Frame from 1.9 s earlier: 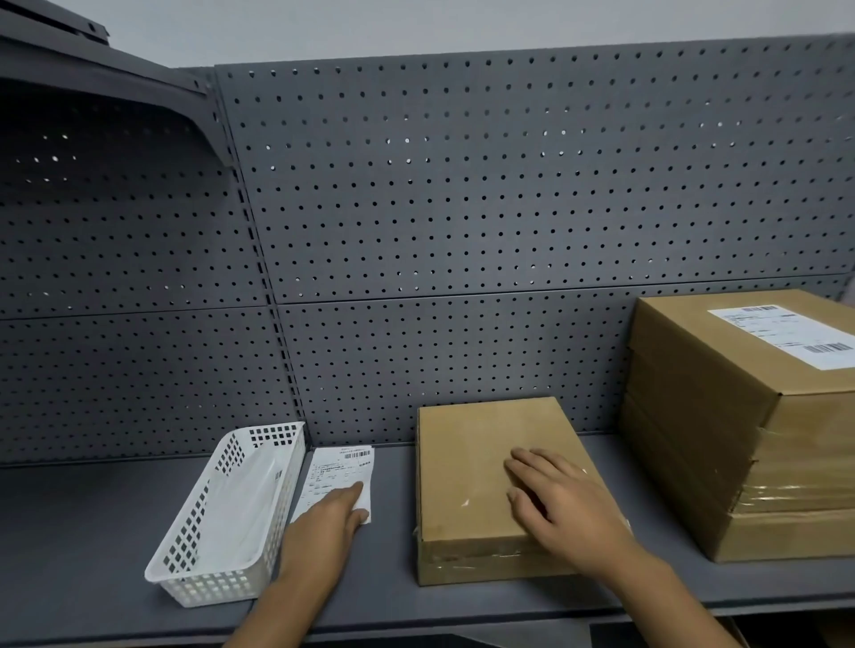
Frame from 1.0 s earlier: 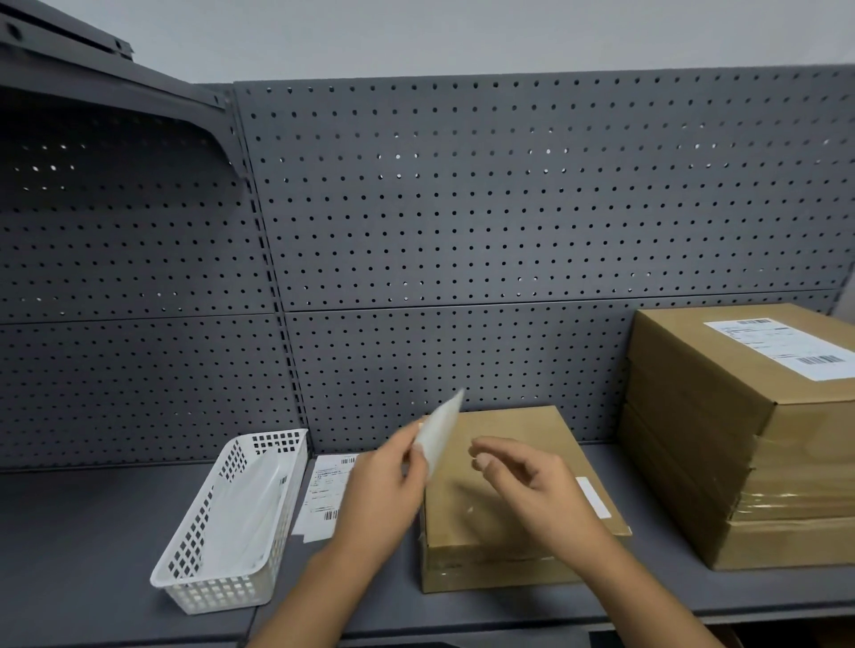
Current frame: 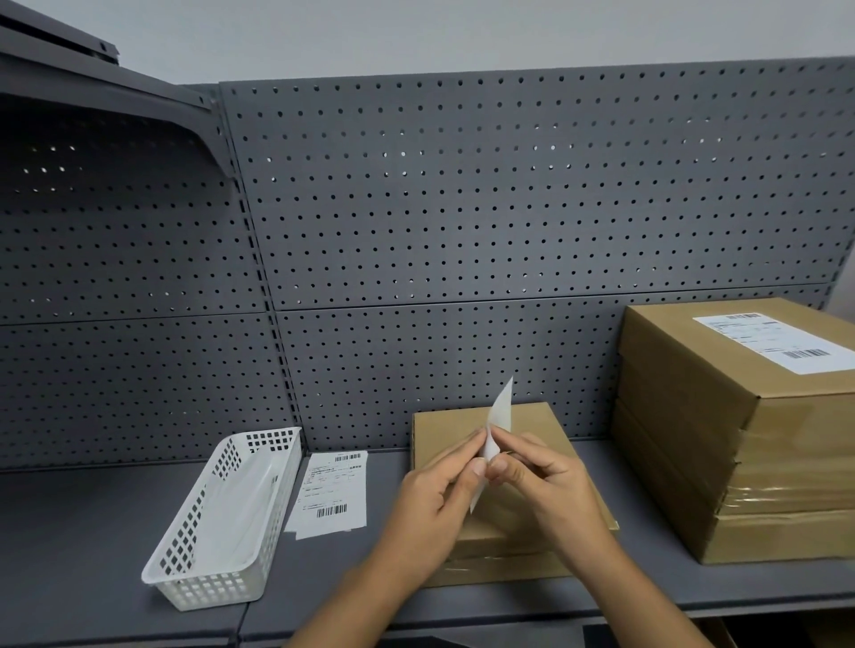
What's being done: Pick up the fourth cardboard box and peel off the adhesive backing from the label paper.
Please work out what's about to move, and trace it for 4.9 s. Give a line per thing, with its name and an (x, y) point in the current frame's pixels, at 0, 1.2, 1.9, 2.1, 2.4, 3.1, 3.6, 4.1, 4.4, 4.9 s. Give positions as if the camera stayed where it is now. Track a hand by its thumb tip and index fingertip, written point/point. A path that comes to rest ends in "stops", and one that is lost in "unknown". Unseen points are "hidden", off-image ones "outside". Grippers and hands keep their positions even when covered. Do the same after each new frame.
white printed shipping label: (493, 436) (496, 435) (504, 444) (521, 444) (464, 445) (485, 451) (399, 444) (284, 423) (172, 459) (64, 503)
translucent label backing paper: hidden hidden hidden hidden (498, 448) (512, 458) (569, 435) (471, 415) (355, 416) (220, 493)
left hand: (476, 462)/(481, 426) (479, 468)/(486, 434) (480, 465)/(500, 438) (481, 451)/(505, 449) (433, 438)/(458, 444) (459, 429)/(481, 437) (378, 451)/(380, 449) (261, 448)/(263, 441) (151, 486)/(149, 480) (31, 532)/(32, 523)
right hand: (493, 463)/(488, 428) (490, 460)/(483, 434) (486, 454)/(485, 424) (485, 459)/(480, 428) (523, 447)/(522, 424) (494, 456)/(496, 452) (581, 442)/(584, 434) (483, 423)/(465, 416) (367, 435)/(347, 413) (247, 490)/(238, 481)

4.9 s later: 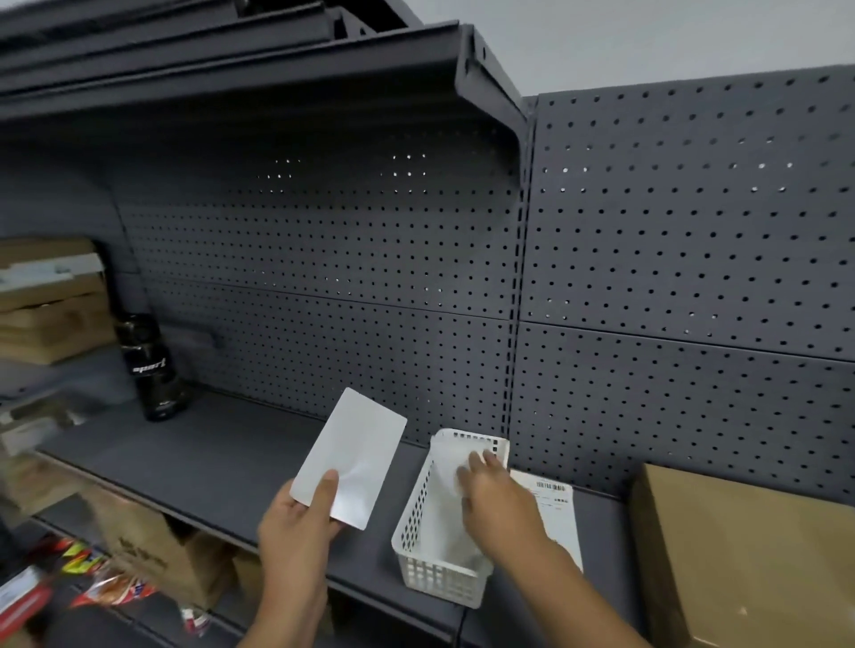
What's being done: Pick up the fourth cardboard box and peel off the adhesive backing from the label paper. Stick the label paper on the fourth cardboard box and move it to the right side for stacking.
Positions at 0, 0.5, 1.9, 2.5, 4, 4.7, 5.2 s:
white printed shipping label: (350, 457) (345, 456) (545, 443) (782, 511) (803, 554) (805, 557) (811, 562)
translucent label backing paper: (453, 488) (456, 513) hidden hidden hidden hidden hidden
left hand: (330, 475)/(328, 466) (327, 472)/(326, 465) (531, 466)/(535, 456) (798, 584)/(794, 536) (787, 600)/(766, 546) (768, 591)/(745, 521) (805, 585)/(750, 501)
right hand: (480, 495)/(467, 481) (416, 520)/(430, 525) (703, 503)/(681, 480) (826, 521)/(785, 526) (847, 596)/outside (828, 614)/outside (823, 581)/outside

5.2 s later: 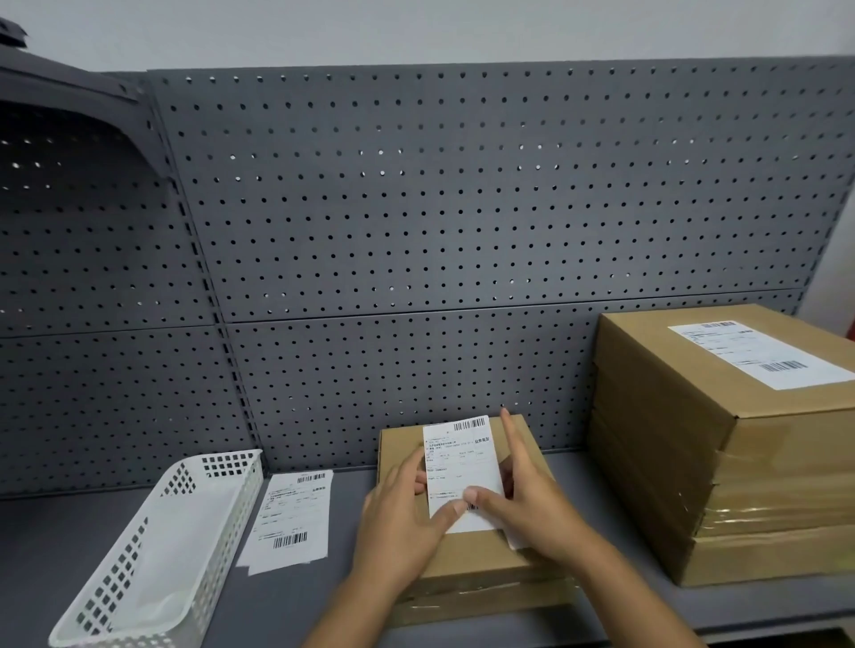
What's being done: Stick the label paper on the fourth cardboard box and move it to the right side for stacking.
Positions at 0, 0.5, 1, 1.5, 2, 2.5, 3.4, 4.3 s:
left hand: (461, 494)/(430, 440) (446, 484)/(429, 434) (440, 465)/(427, 427) (449, 441)/(413, 445) (432, 432)/(413, 434) (439, 428)/(416, 432) (411, 504)/(386, 472) (385, 519)/(376, 490)
right hand: (467, 487)/(507, 403) (475, 475)/(494, 413) (464, 457)/(496, 411) (460, 430)/(490, 440) (475, 421)/(490, 429) (472, 421)/(490, 431) (536, 488)/(548, 472) (530, 511)/(511, 501)

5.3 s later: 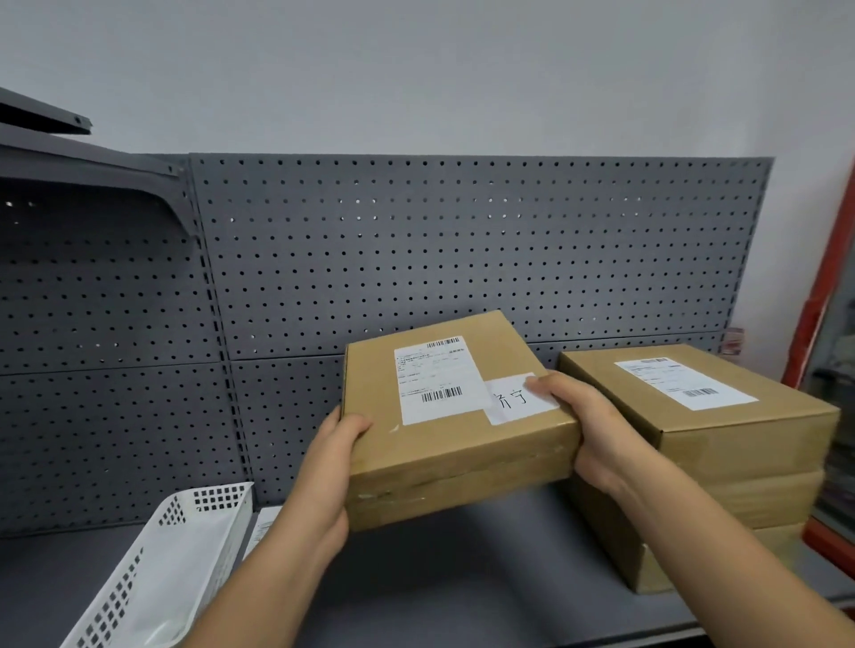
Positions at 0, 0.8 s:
flat cardboard box with handwritten tag: (454, 408) (626, 351)
white printed shipping label: (438, 379) (613, 319)
left hand: (367, 416)/(380, 406) (555, 353)/(559, 348)
right hand: (528, 383)/(512, 386) (710, 320)/(694, 327)

